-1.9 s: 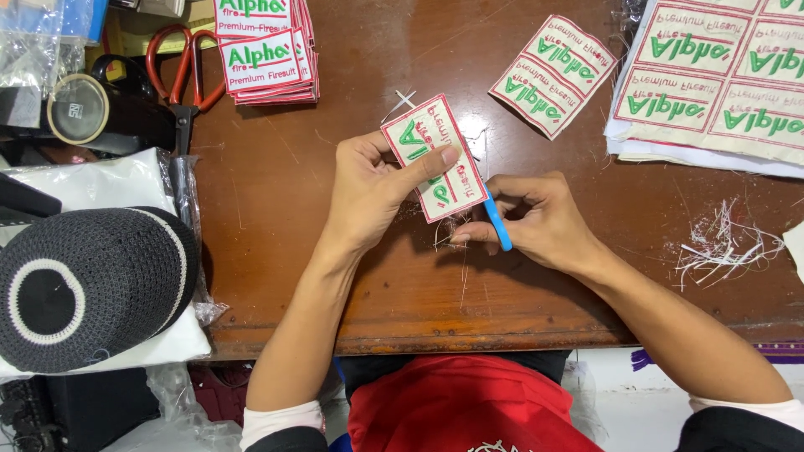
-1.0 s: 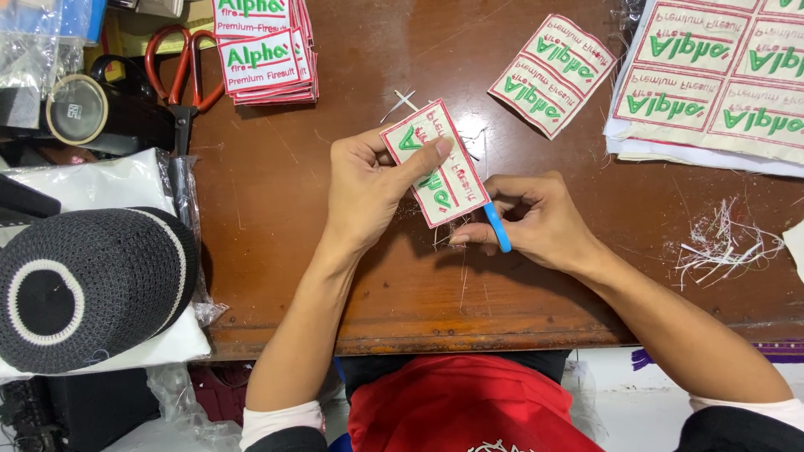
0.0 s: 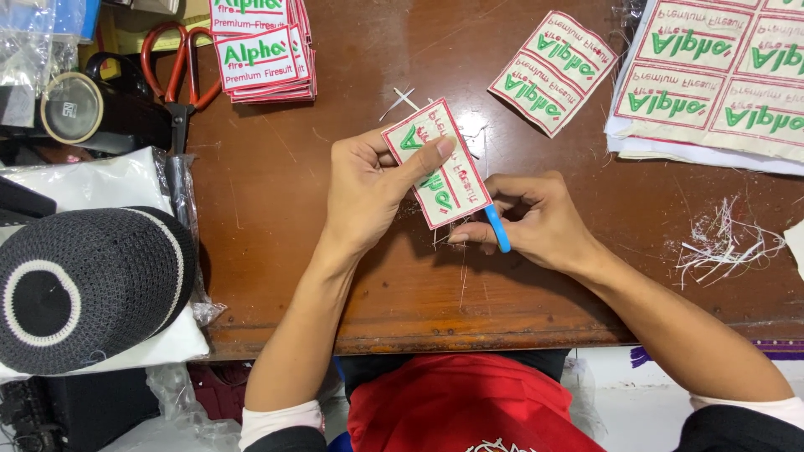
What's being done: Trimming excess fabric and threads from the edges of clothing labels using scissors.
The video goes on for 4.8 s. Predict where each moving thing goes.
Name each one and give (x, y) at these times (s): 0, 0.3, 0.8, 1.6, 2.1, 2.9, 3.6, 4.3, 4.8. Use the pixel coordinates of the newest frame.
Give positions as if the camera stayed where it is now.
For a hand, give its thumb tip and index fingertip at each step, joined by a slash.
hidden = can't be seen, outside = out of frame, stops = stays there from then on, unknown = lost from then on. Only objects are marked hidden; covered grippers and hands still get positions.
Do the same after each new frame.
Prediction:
embroidered Alpha label: (436, 163) (446, 172) (449, 173) (445, 177) (446, 179) (451, 182) stops
small blue-handled scissors: (489, 206) (496, 215) (499, 215) (492, 202) (496, 220) (501, 224) (494, 204) (494, 202) (499, 222)
right hand: (449, 238)/(464, 223) (454, 233)/(468, 219) (454, 227)/(472, 220) (459, 221)/(475, 222) (455, 227)/(471, 222) (459, 224)/(473, 222) stops

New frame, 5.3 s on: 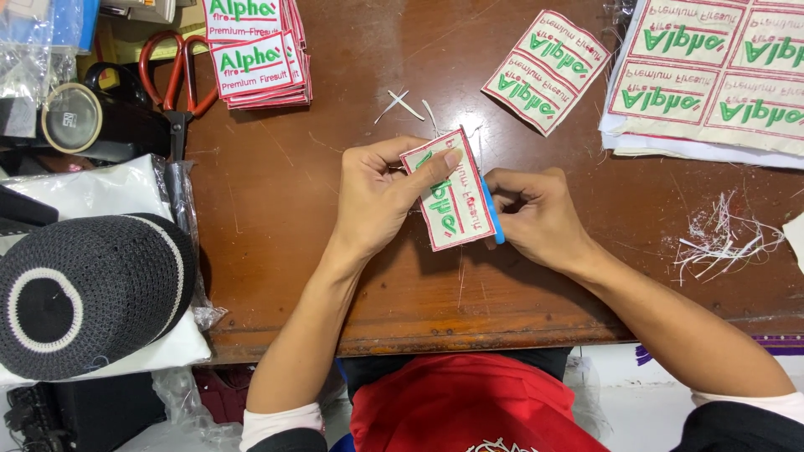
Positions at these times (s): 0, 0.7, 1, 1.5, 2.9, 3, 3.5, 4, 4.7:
embroidered Alpha label: (447, 188) (423, 156) (408, 140) (404, 137) (400, 112) (405, 120) (386, 127) (397, 118) (396, 121)
small blue-handled scissors: (489, 198) (510, 162) (525, 156) (499, 175) (488, 193) (488, 195) (481, 206) (480, 198) (481, 199)
left hand: (456, 159)/(452, 153) (434, 142)/(420, 114) (426, 142)/(404, 105) (423, 139)/(408, 113) (432, 145)/(407, 104) (439, 154)/(413, 115) (443, 162)/(428, 146) (443, 156)/(429, 142) (444, 160)/(423, 145)
right hand: (455, 215)/(468, 214) (479, 204)/(494, 191) (486, 205)/(500, 188) (464, 226)/(474, 208) (463, 240)/(477, 229) (462, 245)/(473, 227) (459, 249)/(471, 229) (460, 240)/(475, 227) (464, 239)/(479, 224)

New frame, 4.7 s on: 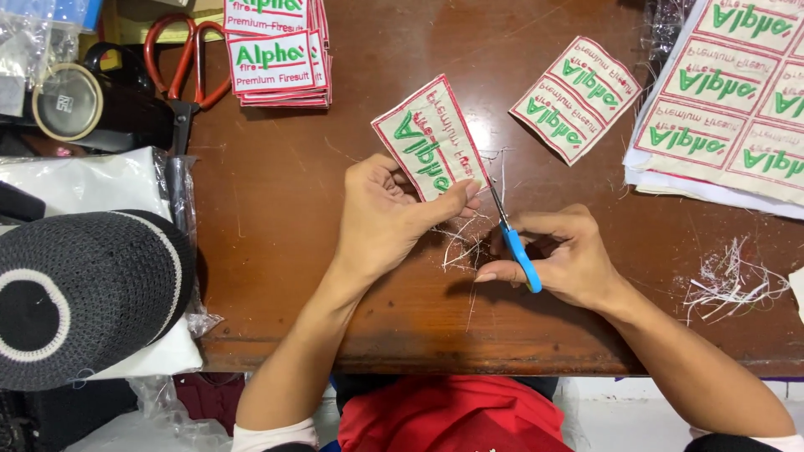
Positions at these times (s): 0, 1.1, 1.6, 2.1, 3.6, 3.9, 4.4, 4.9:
left hand: (479, 189)/(454, 169) (477, 189)/(456, 170) (477, 192)/(457, 170) (480, 193)/(459, 172) (486, 196)/(466, 172) stops

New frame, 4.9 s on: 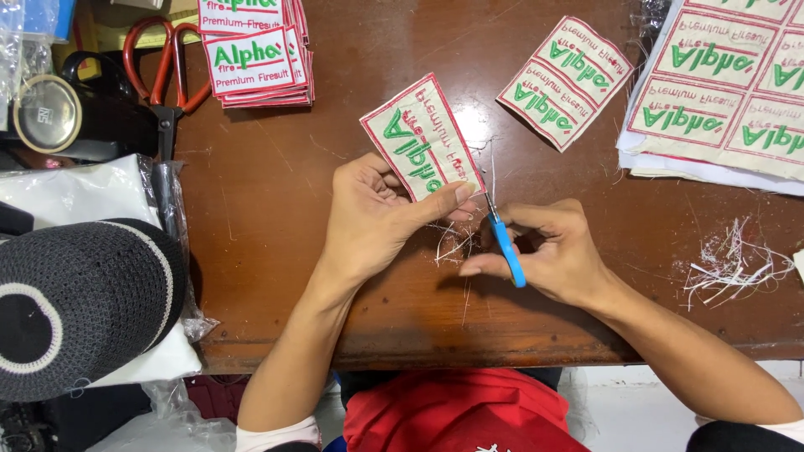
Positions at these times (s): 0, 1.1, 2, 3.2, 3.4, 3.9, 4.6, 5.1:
left hand: (474, 193)/(453, 168) (469, 192)/(447, 166) (467, 178)/(448, 164) (470, 184)/(454, 171) (474, 185)/(457, 172) (467, 176)/(451, 169) (469, 176)/(450, 171) (475, 181)/(459, 174)

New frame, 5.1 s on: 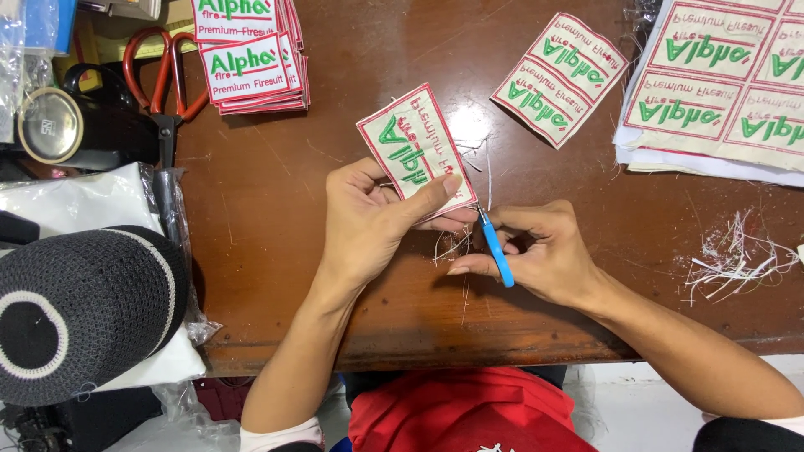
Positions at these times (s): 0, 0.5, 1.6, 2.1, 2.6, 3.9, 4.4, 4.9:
embroidered Alpha label: (416, 154) (414, 155) (426, 160) (421, 159) (430, 167) stops
right hand: (458, 262)/(481, 249) (455, 263)/(477, 249) (458, 256)/(478, 241) (456, 256)/(471, 236) (455, 254)/(476, 243) stops

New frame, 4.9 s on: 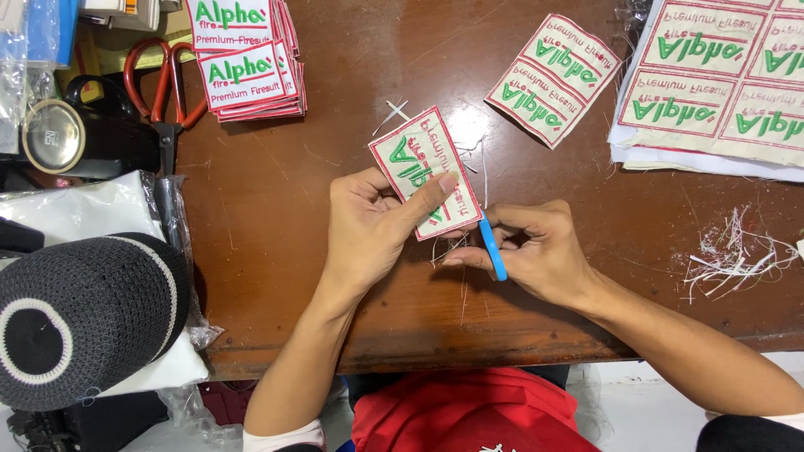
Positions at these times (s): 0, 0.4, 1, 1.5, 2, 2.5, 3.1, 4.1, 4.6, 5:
embroidered Alpha label: (425, 172) (429, 174) (401, 147) (401, 179) (446, 194) (405, 194) (396, 194) (392, 129) (390, 133) (391, 136)
small blue-handled scissors: (484, 222) (486, 221) (531, 176) (536, 198) (480, 224) (490, 193) (509, 162) (502, 190) (485, 207) (483, 207)
left hand: (468, 178)/(454, 176) (472, 180)/(458, 180) (432, 169)/(429, 157) (412, 200)/(428, 209) (457, 213)/(468, 213) (410, 205)/(413, 208) (388, 201)/(383, 206) (452, 172)/(438, 158) (451, 176)/(438, 159) (456, 179)/(442, 160)
right hand: (453, 252)/(471, 243) (454, 248)/(470, 237) (495, 215)/(530, 194) (508, 268)/(526, 235) (477, 290)/(467, 250) (485, 248)/(476, 213) (499, 207)/(504, 180) (483, 238)/(490, 206) (480, 256)/(476, 223) (476, 252)/(475, 219)

